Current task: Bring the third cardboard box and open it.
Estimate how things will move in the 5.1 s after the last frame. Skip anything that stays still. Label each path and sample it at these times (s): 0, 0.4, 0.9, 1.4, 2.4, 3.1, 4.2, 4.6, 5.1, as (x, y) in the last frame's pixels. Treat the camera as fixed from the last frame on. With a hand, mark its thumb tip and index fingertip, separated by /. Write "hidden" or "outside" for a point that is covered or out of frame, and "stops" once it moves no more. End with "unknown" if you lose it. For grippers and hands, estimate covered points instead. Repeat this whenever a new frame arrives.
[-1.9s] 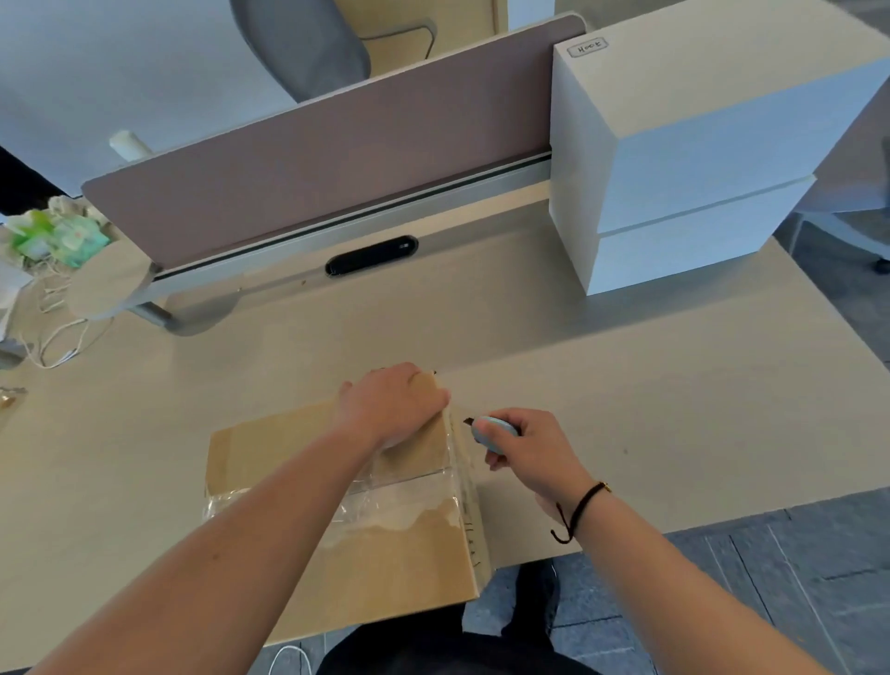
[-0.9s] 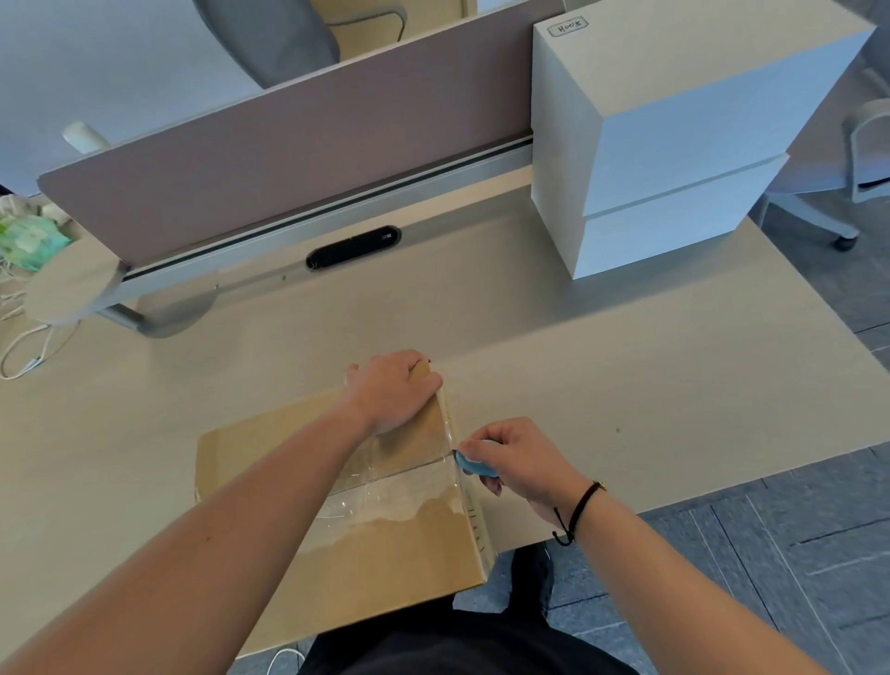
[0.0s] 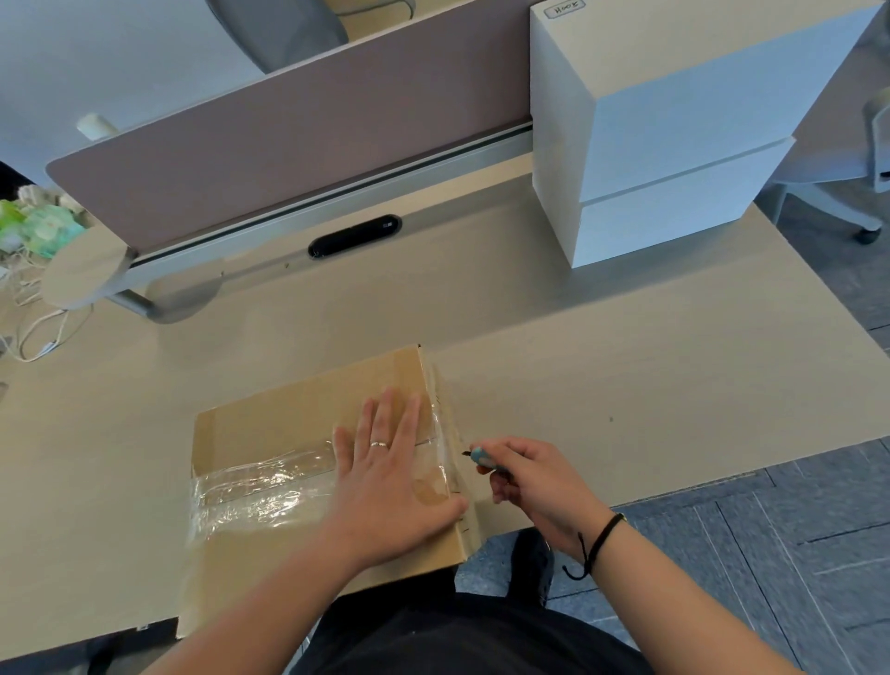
brown cardboard box: (323, 484) (325, 485) (326, 484) (324, 485) (324, 481) (324, 480) (320, 493) (262, 527) (248, 521)
small light blue box cutter: (481, 457) (487, 484) (476, 480) (470, 469) (466, 442) (471, 393) (266, 448) (171, 489) (151, 533)
left hand: (465, 494)/(411, 387) (458, 496)/(412, 390) (461, 495)/(413, 391) (455, 490)/(406, 389) (452, 495)/(401, 390) (454, 495)/(400, 390) (204, 544)/(194, 538) (167, 565)/(189, 561) (207, 562)/(192, 572)
right hand: (481, 449)/(468, 455) (474, 502)/(464, 474) (460, 498)/(458, 467) (450, 477)/(456, 449) (443, 455)/(441, 426) (452, 395)/(458, 371) (254, 460)/(268, 469) (171, 496)/(164, 501) (156, 550)/(154, 555)

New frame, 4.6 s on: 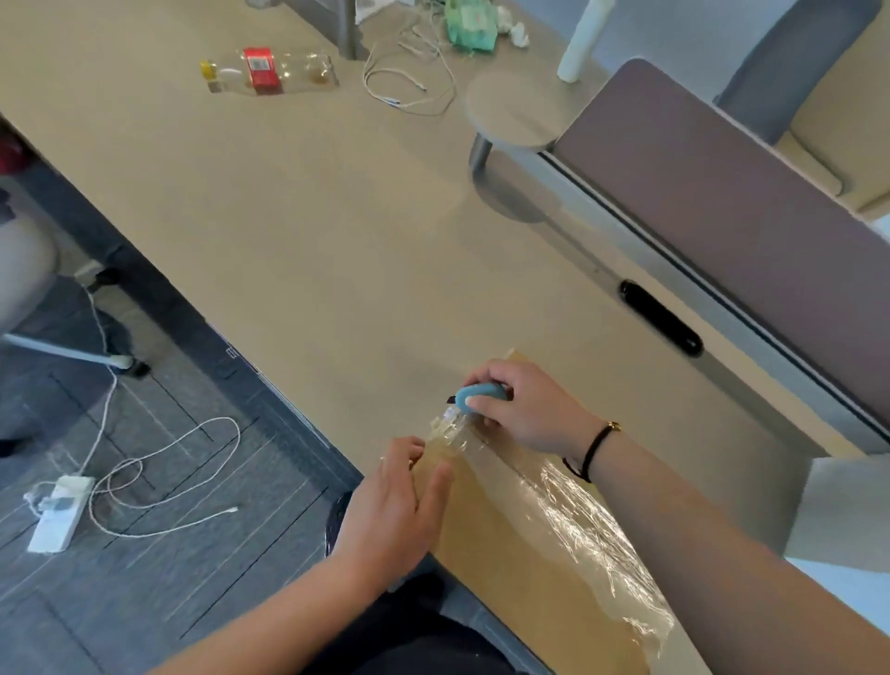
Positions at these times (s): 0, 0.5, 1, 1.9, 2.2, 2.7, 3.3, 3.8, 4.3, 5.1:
brown cardboard box: (542, 536) (536, 517) (533, 513) (537, 513) (534, 518) (540, 509) (542, 498) stops
small light blue box cutter: (478, 397) (431, 403) (421, 413) (425, 409) (421, 412) (442, 390) (474, 349) (449, 377) (444, 379) (463, 340)
right hand: (472, 400)/(464, 397) (420, 418)/(419, 421) (408, 428)/(409, 429) (415, 429)/(419, 425) (414, 430)/(415, 427) (432, 412)/(436, 404) (454, 366)/(462, 361) (433, 404)/(443, 397) (440, 399)/(443, 396) (449, 354)/(455, 355)

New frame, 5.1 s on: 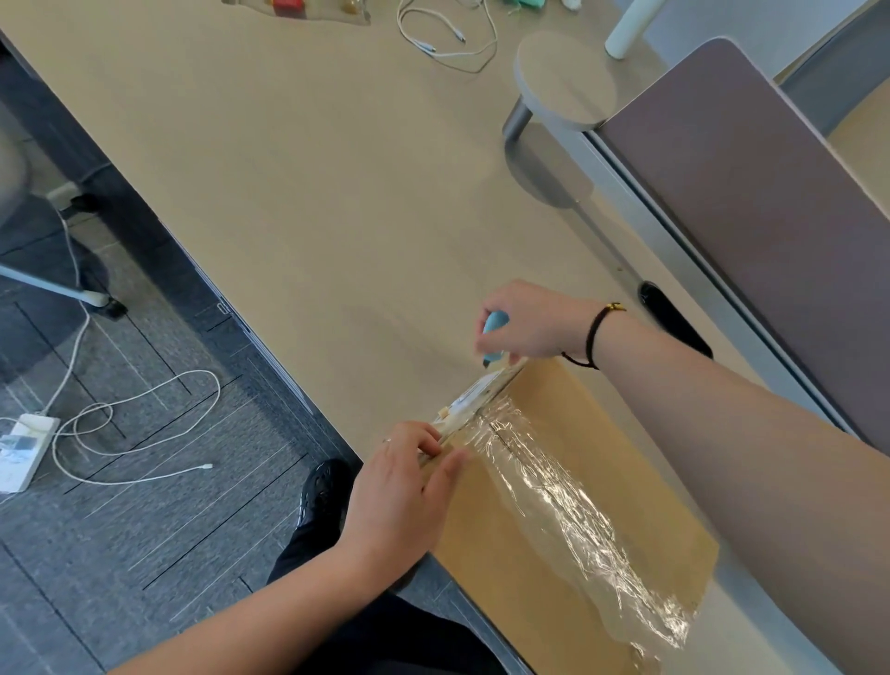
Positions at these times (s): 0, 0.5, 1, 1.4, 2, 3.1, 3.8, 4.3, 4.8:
brown cardboard box: (567, 518) (568, 539) (577, 552) (602, 574) (605, 577) (582, 566) (581, 599) (521, 602) (518, 599)
small light blue box cutter: (494, 333) (654, 443) outside outside outside hidden hidden outside outside
left hand: (463, 452)/(435, 453) (493, 454)/(498, 411) (703, 635)/(721, 569) (721, 665)/(716, 582) (719, 651)/(726, 587) (499, 478)/(476, 470) (477, 428)/(465, 492) (440, 521)/(443, 446) (446, 521)/(446, 439)
right hand: (476, 345)/(483, 348) (622, 417)/(625, 432) (735, 669)/(724, 652) outside outside (692, 651)/outside outside outside outside

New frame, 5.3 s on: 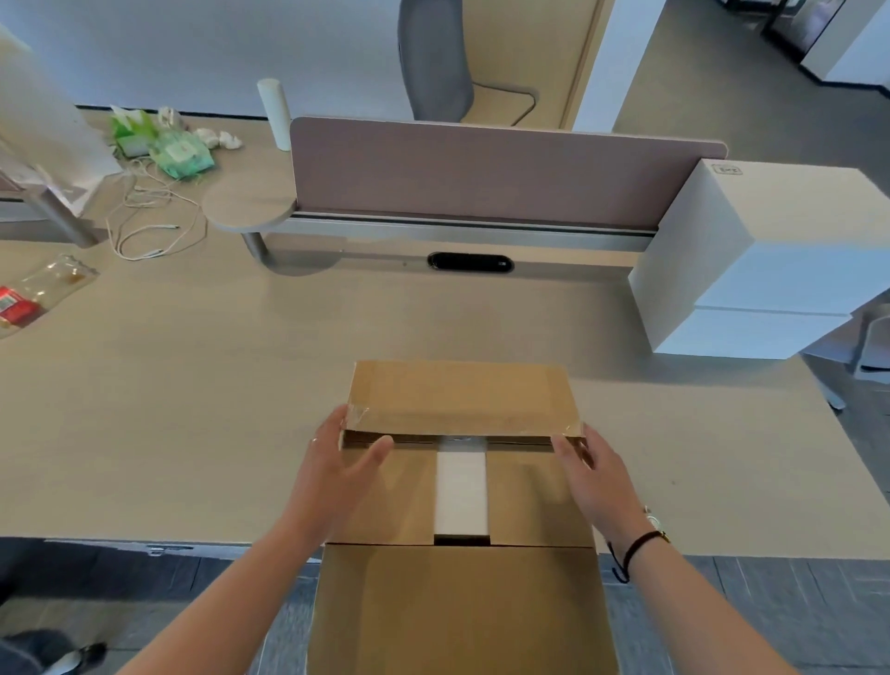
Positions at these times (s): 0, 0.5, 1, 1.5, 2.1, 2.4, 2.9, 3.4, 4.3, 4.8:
brown cardboard box: (462, 501) (461, 458) (458, 473) (458, 456) (460, 457) (461, 459) (459, 467) (463, 474) (437, 456) (441, 456)
left hand: (387, 435)/(349, 401) (405, 345)/(365, 314) (399, 358)/(370, 334) (453, 440)/(447, 391) (445, 455)/(452, 409) (433, 458)/(443, 420) (348, 439)/(353, 394) (339, 445)/(346, 403) (322, 422)/(337, 384) (393, 412)/(348, 388)
right hand: (554, 434)/(551, 426) (553, 335)/(563, 327) (537, 366)/(554, 347) (473, 449)/(468, 412) (473, 470)/(469, 429) (489, 451)/(512, 457) (590, 432)/(594, 391) (575, 456)/(588, 425) (551, 431)/(568, 401) (507, 424)/(535, 399)

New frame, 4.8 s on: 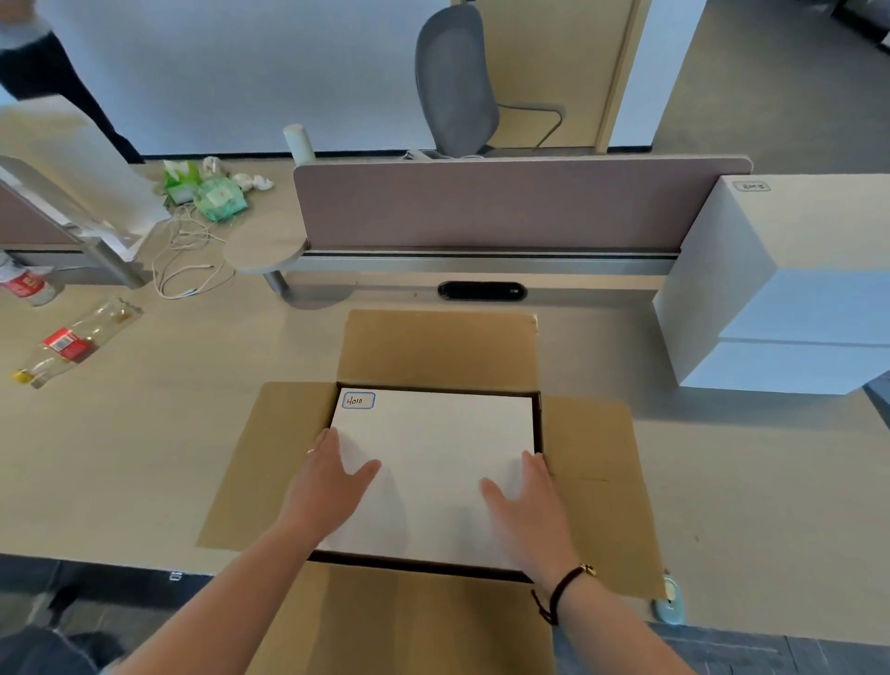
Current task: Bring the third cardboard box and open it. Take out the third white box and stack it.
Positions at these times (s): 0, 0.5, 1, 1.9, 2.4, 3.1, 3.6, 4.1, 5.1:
white box with blue-bordered label: (431, 476) (429, 476) (426, 476) (425, 450) (462, 400) (768, 249) (835, 211) (814, 202) (792, 185)
left hand: (374, 458)/(334, 431) (392, 447)/(352, 477) (392, 448)/(335, 450) (368, 413)/(318, 425) (403, 354)/(321, 377) outside/(769, 172) outside/(845, 115) outside/(822, 126) outside/(845, 149)
right hand: (487, 476)/(524, 447) (476, 487)/(520, 465) (462, 483)/(508, 481) (462, 442)/(506, 443) (531, 388)/(606, 404) outside outside outside outside

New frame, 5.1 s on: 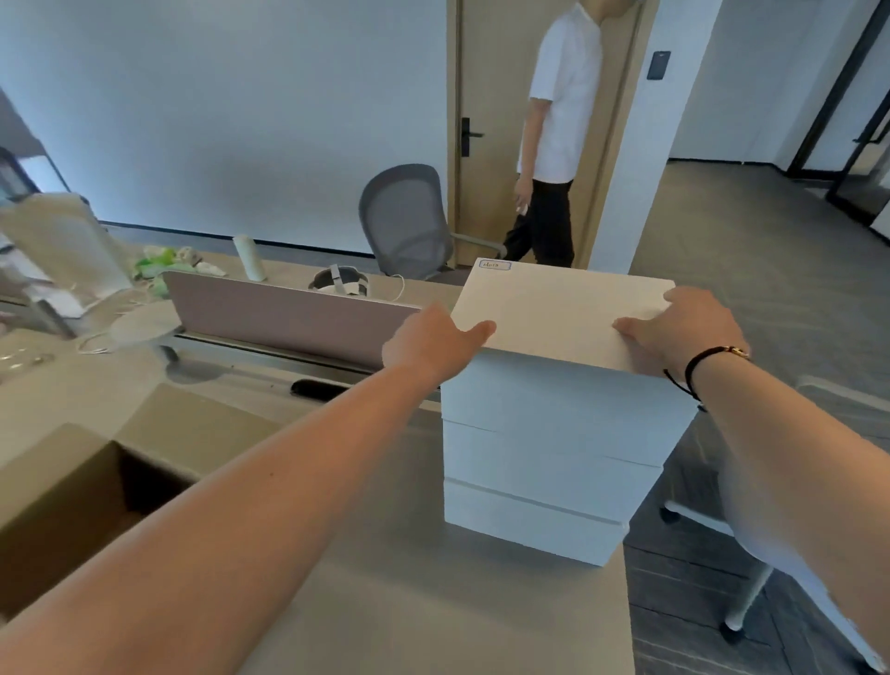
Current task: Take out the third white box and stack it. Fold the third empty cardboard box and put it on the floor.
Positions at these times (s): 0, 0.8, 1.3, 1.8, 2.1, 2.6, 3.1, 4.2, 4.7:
brown cardboard box: (104, 501) (104, 501) (104, 501) (99, 580) (95, 577) (96, 584) (14, 578) (74, 590) (85, 584)
white box with blue-bordered label: (563, 348) (597, 344) stops
left hand: (490, 319)/(454, 331) (202, 450)/(169, 484) (76, 518)/(85, 511) (24, 552)/(59, 512) (26, 530)/(50, 475) (17, 503)/(13, 467) outside/(19, 468) outside/(19, 517) outside
right hand: (613, 320)/(664, 304) (259, 502)/(312, 474) (100, 597)/(177, 546) (157, 602)/(197, 539) (164, 589)/(210, 528) (235, 569)/(270, 596) (104, 524)/(144, 502) (121, 607)/(167, 558) outside/(155, 644)

